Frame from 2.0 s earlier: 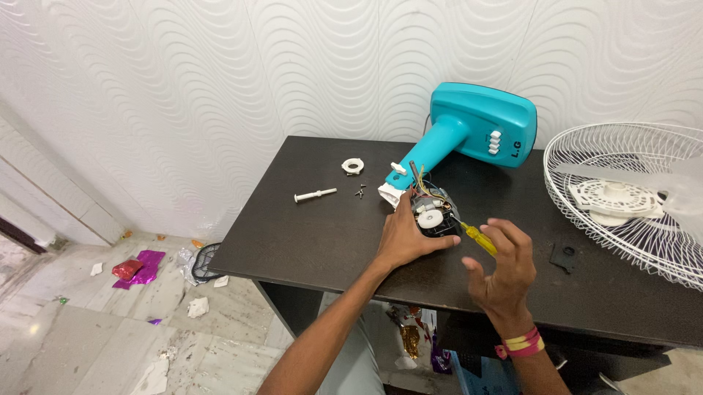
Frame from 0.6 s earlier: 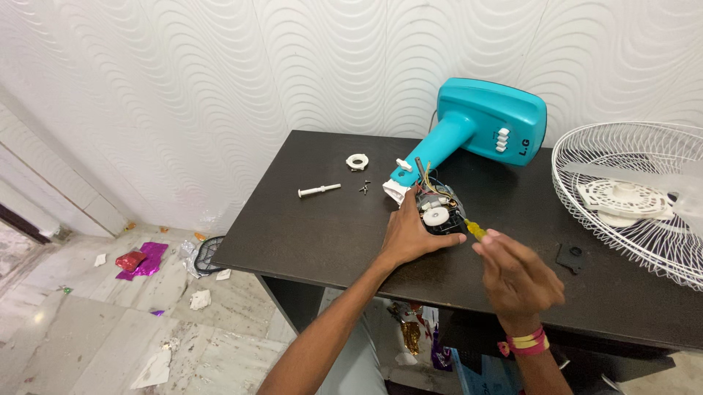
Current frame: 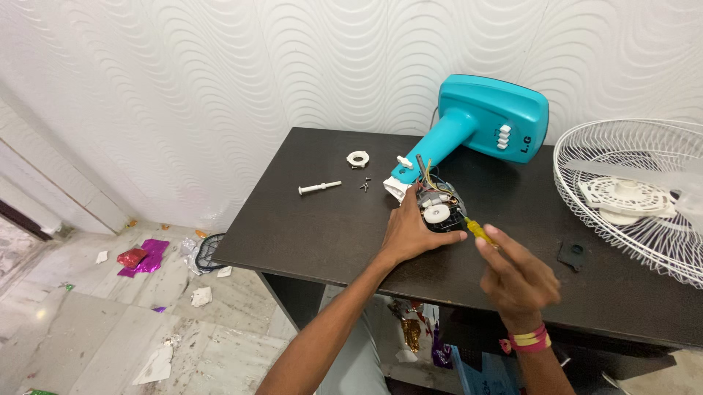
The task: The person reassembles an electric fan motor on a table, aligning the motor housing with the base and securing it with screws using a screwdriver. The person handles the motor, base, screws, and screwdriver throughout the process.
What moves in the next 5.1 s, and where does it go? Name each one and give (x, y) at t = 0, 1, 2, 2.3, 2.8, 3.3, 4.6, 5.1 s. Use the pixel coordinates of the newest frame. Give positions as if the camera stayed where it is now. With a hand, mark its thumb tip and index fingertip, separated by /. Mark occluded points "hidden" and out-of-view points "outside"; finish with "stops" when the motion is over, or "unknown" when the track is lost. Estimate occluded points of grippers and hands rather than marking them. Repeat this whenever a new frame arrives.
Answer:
right hand: (484, 242)/(481, 236) (474, 233)/(504, 247) (477, 236)/(494, 221) (482, 243)/(481, 221) (489, 247)/(484, 223) (483, 238)/(492, 218) (488, 232)/(494, 223) (475, 245)/(471, 222)

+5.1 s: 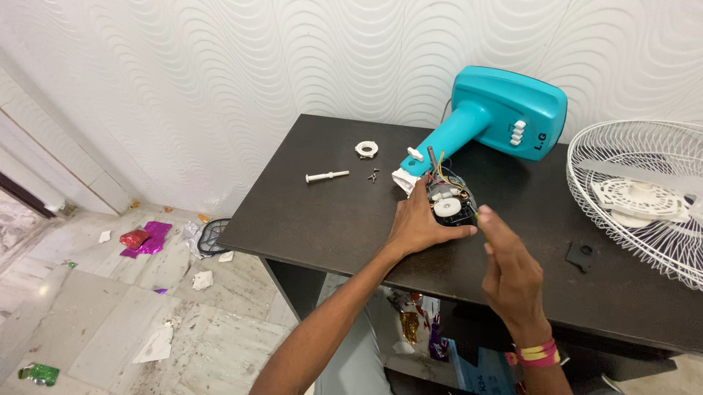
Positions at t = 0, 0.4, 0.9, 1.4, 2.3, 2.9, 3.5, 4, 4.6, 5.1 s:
yellow-handled screwdriver: (492, 229) (490, 233) (497, 222) (491, 228) (521, 225) (519, 227) (505, 227) (510, 223) (518, 226) (527, 231)
left hand: (471, 235)/(426, 177) (471, 233)/(428, 176) (472, 234)/(427, 176) (472, 233)/(430, 177) (474, 250)/(435, 179) (463, 245)/(418, 175) (430, 235)/(412, 181) (375, 178)/(373, 172) (377, 175)/(379, 168) (418, 206)/(414, 204)
right hand: (487, 241)/(484, 217) (474, 232)/(487, 219) (499, 232)/(493, 215) (476, 234)/(492, 224) (530, 218)/(541, 218) (518, 226)/(525, 221) (501, 236)/(509, 232) (501, 237)/(509, 233) (500, 237)/(510, 231) (490, 233)/(495, 221)

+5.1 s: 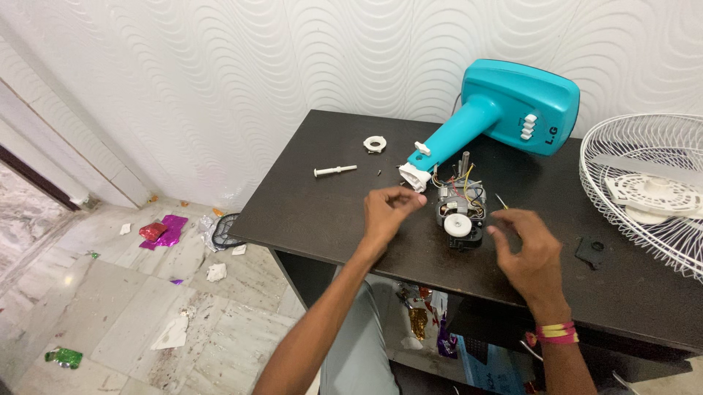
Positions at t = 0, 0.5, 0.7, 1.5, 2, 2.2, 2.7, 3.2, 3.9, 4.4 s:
fan motor with white gear: (461, 211) (461, 211) (461, 211) (463, 209) (466, 207) (462, 203) (459, 194) stops
small metal screw: hidden (455, 243) (457, 250) (474, 242) (478, 240) (475, 230) (458, 220) hidden hidden hidden
left hand: (421, 201)/(417, 199) (448, 241)/(447, 240) (454, 246)/(452, 250) (449, 239)/(444, 173) (462, 243)/(446, 177) (466, 235)/(440, 174) (458, 213)/(436, 180) stops
right hand: (493, 229)/(498, 216) (461, 262)/(468, 250) (460, 257)/(463, 248) (475, 247)/(482, 240) (481, 246)/(487, 241) (478, 236)/(485, 232) (461, 227)/(468, 221) (467, 222)/(468, 214) (464, 217)/(466, 211) (464, 215)/(472, 208)

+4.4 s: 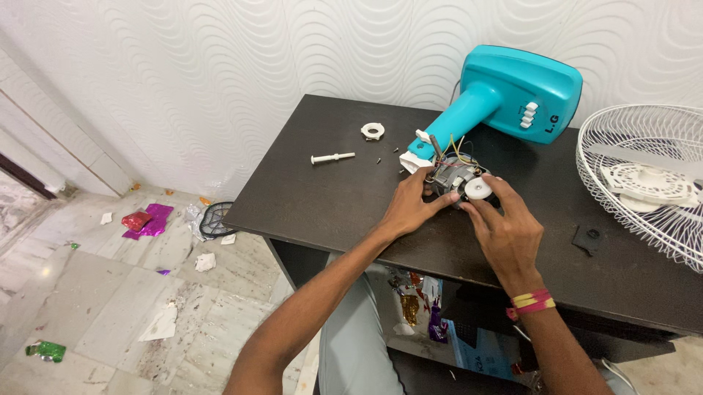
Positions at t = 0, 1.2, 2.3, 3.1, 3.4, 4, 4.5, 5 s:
yellow-handled screwdriver: hidden hidden hidden (513, 205) (517, 213) (553, 219) (535, 221) (516, 216)
right hand: (467, 206)/(475, 198) (469, 205)/(476, 200) (475, 206)/(476, 198) (513, 204)/(520, 199) (507, 229)/(525, 212) (559, 224)/(565, 223) (543, 224)/(544, 219) (517, 226)/(526, 218)

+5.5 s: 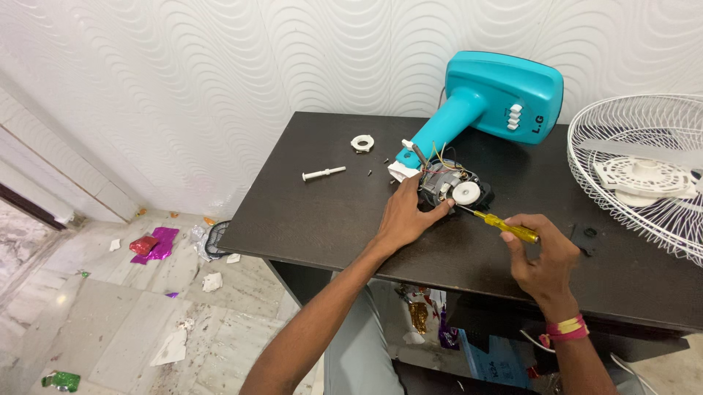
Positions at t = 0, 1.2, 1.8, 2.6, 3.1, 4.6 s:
right hand: (504, 229)/(511, 221) (510, 216)/(523, 230) (505, 223)/(517, 220) (510, 226)/(522, 215) (504, 221)/(521, 227) (502, 225)/(505, 215)

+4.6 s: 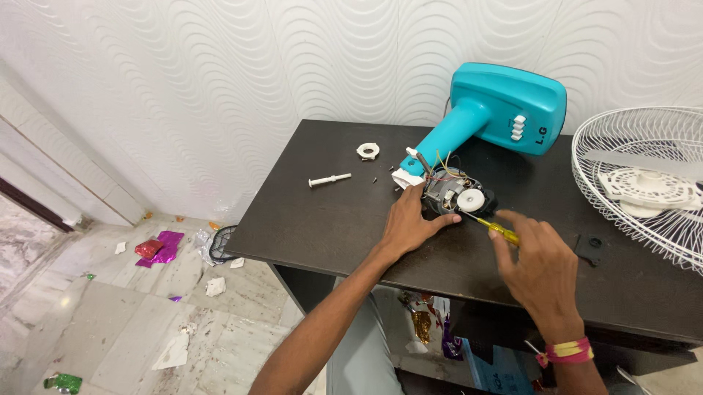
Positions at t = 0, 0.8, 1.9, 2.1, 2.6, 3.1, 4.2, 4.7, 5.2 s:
yellow-handled screwdriver: (495, 228) (492, 226) (488, 222) (485, 221) (481, 220) (502, 250) hidden hidden hidden
left hand: (459, 221)/(425, 180) (459, 220)/(424, 185) (458, 218)/(424, 185) (456, 217)/(422, 190) (456, 217)/(423, 191) (457, 216)/(423, 182) (383, 182)/(377, 172) (374, 190)/(374, 183) (394, 186)/(398, 178)
right hand: (502, 233)/(505, 222) (493, 235)/(505, 229) (487, 233)/(500, 223) (487, 230)/(501, 223) (481, 225)/(502, 234) (502, 255)/(516, 253) (463, 224)/(484, 188) (460, 229)/(496, 203) (467, 225)/(499, 212)

